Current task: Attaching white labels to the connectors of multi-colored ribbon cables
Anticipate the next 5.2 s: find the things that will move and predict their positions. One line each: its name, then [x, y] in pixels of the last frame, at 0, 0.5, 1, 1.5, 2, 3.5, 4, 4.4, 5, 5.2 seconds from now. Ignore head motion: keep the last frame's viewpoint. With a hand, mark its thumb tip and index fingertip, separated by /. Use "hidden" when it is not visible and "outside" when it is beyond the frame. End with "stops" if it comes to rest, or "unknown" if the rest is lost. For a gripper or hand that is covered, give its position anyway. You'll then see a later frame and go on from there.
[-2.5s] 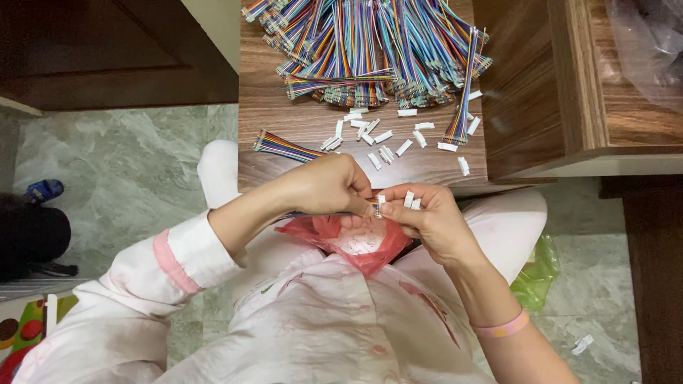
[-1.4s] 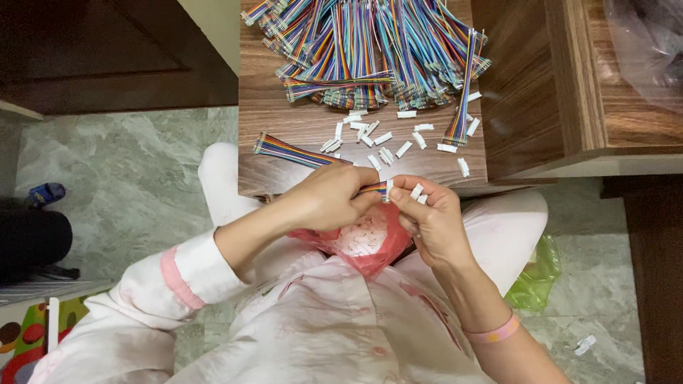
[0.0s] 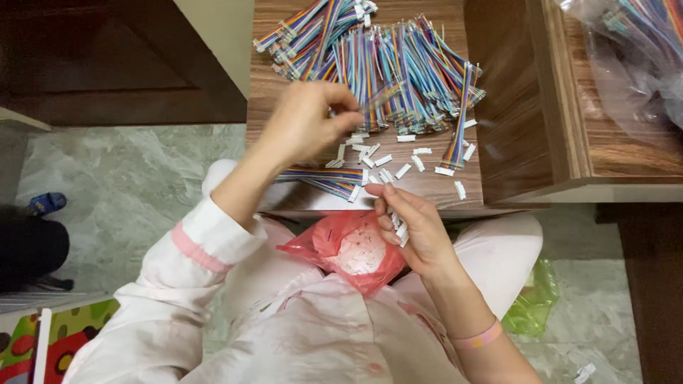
multi-colored ribbon cable: [365, 105] [408, 137] [391, 155] [371, 190] [368, 232] [361, 238] [356, 226] [358, 234] [344, 232] [342, 231]
handful of white connectors: [399, 227] hidden hidden hidden hidden hidden [423, 234] [418, 241] [440, 246] hidden
left hand: [359, 118]/[358, 111] [393, 188]/[399, 167] [399, 195]/[401, 203] [380, 143]/[390, 144] [402, 209]/[410, 204] [397, 217]/[397, 215] [391, 207]/[395, 205] [394, 222]/[400, 219] [388, 234]/[391, 234] [387, 234]/[389, 235]
right hand: [386, 187]/[368, 189] [392, 199]/[384, 198] [388, 215]/[386, 216] [372, 249]/[367, 250] [407, 179]/[398, 181] [399, 188]/[390, 193] [410, 205]/[393, 179] [398, 214]/[390, 199] [413, 218]/[398, 209] [412, 223]/[400, 208]

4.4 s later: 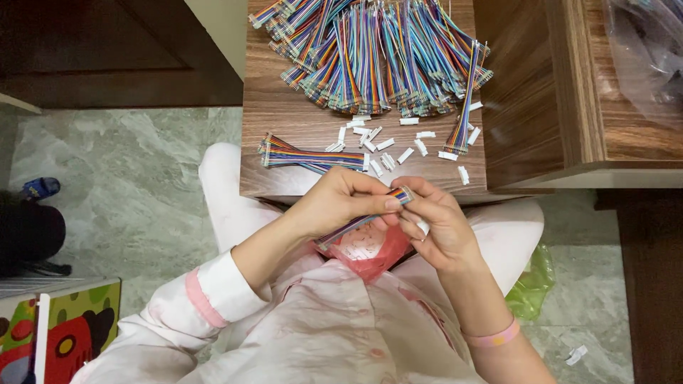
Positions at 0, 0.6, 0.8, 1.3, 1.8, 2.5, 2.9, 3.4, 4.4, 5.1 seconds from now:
multi-colored ribbon cable: [361, 220] [350, 217] [348, 216] [343, 211] [340, 207] [339, 213] [338, 215] [339, 214] [363, 176] [300, 164]
handful of white connectors: [422, 226] [445, 231] hidden hidden hidden [433, 209] [428, 209] [427, 212] hidden hidden
left hand: [398, 207]/[403, 204] [392, 219]/[395, 219] [391, 219]/[393, 221] [389, 220]/[392, 221] [385, 214]/[387, 214] [383, 219]/[385, 220] [385, 216]/[385, 216] [378, 213]/[378, 226] [373, 172]/[366, 176] [388, 92]/[369, 103]
right hand: [401, 199]/[393, 184] [417, 203]/[402, 193] [417, 208]/[404, 193] [411, 213]/[401, 195] [406, 207]/[398, 194] [400, 209]/[396, 196] [396, 206]/[396, 196] [393, 207]/[395, 195] [399, 179]/[397, 171] [406, 175]/[397, 176]

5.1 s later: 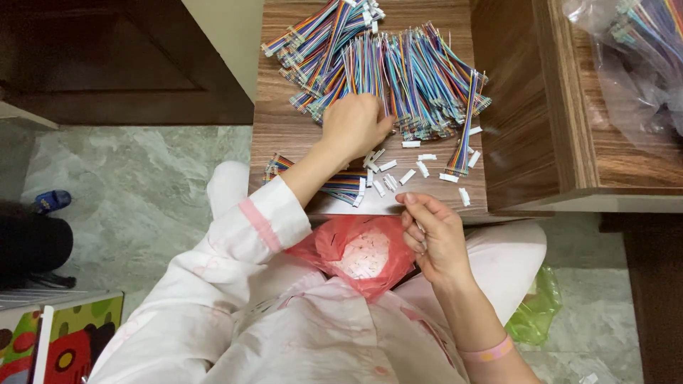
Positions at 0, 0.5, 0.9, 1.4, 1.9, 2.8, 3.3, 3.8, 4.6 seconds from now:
multi-colored ribbon cable: [376, 85] [389, 103] [402, 141] [404, 155] [383, 167] [368, 241] [366, 240] [363, 244] [355, 247]
handful of white connectors: hidden [411, 211] [404, 237] [409, 236] [415, 236] hidden hidden hidden [423, 242]
left hand: [391, 119]/[373, 128] [388, 157]/[386, 162] [391, 172]/[397, 182] [397, 207]/[403, 221] [403, 194]/[399, 199] [402, 216]/[406, 216] [398, 219]/[402, 218] [397, 222]/[401, 221] [391, 236]/[394, 236]
right hand: [408, 198]/[398, 198] [405, 169]/[388, 174] [397, 199]/[375, 203] [393, 217]/[388, 217] [388, 229]/[385, 230] [408, 194]/[400, 194] [413, 199]/[394, 201] [405, 205]/[394, 206] [401, 223]/[390, 196]

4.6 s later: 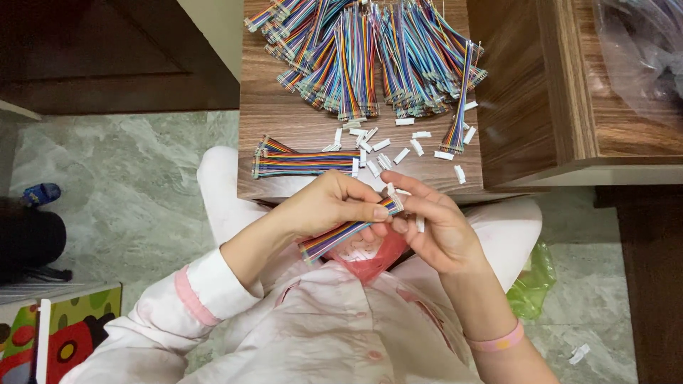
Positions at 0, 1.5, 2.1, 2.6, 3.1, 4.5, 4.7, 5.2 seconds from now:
multi-colored ribbon cable: [350, 228] [330, 223] [329, 221] [328, 225] [326, 221] [366, 198] [368, 195] [321, 168]
handful of white connectors: [419, 221] [433, 233] [429, 234] [427, 211] [420, 219] [427, 205] [425, 204] [423, 210]
left hand: [387, 216]/[391, 216] [375, 223]/[379, 224] [376, 225]/[380, 225] [371, 224]/[371, 226] [368, 223]/[366, 224] [375, 200]/[371, 205] [376, 199]/[371, 206] [362, 157]/[359, 153]
right hand: [397, 202]/[386, 176] [400, 215]/[389, 204] [400, 217]/[392, 208] [391, 212]/[389, 205] [383, 215]/[385, 205] [393, 198]/[394, 191] [395, 197]/[395, 192] [416, 175]/[405, 179]

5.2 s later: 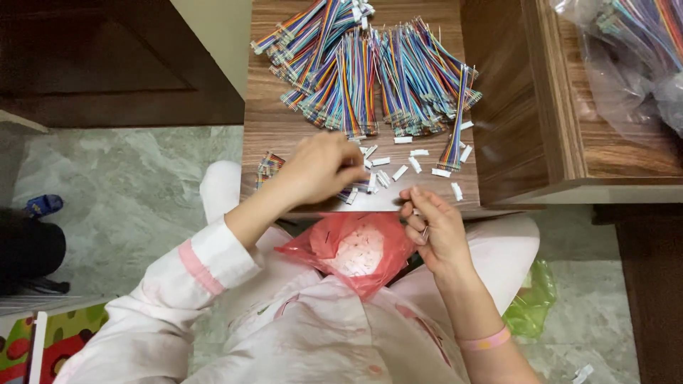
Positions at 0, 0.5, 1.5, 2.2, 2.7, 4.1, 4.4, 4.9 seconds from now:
multi-colored ribbon cable: [320, 186] [282, 174] stops
multi-colored ribbon cable: hidden [351, 71] [390, 154] [378, 157] [368, 175] [361, 203] stops
handful of white connectors: [420, 224] [409, 220] hidden [418, 219] [420, 229] [427, 204] [424, 218] [429, 212]
left hand: [361, 172]/[358, 168] [362, 121]/[345, 99] [386, 195]/[398, 196] [393, 172]/[395, 173] [367, 121]/[377, 123] [389, 191]/[395, 188] [394, 199]/[400, 195] [399, 202]/[406, 198]
right hand: [413, 190]/[403, 193] [398, 183]/[385, 188] [394, 200]/[387, 200] [386, 215]/[386, 217] [384, 233]/[380, 229] [423, 188]/[412, 176] [403, 192]/[397, 176] [404, 191]/[394, 172]

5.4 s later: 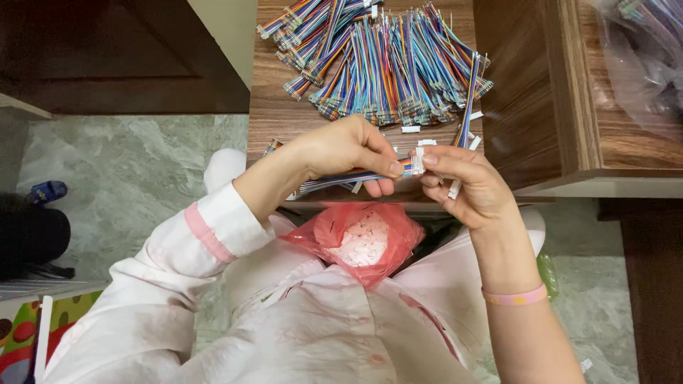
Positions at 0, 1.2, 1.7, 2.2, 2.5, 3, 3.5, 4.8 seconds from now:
multi-colored ribbon cable: [352, 176] [348, 179] [345, 180] [343, 182] [347, 191] [347, 194] [351, 194] [338, 169]
handful of white connectors: [454, 189] [453, 196] [447, 197] [441, 195] [438, 195] [433, 193] hidden hidden
left hand: [398, 175]/[402, 175] [394, 181]/[394, 180] [390, 181]/[392, 182] [389, 183]/[390, 183] [388, 188]/[391, 190] [384, 186]/[387, 195] [389, 181]/[386, 194] [393, 115]/[387, 100]
right hand: [427, 162]/[418, 152] [422, 175]/[411, 163] [415, 175]/[408, 164] [411, 180]/[405, 169] [408, 182]/[403, 173] [398, 191]/[400, 181] [397, 183]/[397, 175] [416, 160]/[405, 162]

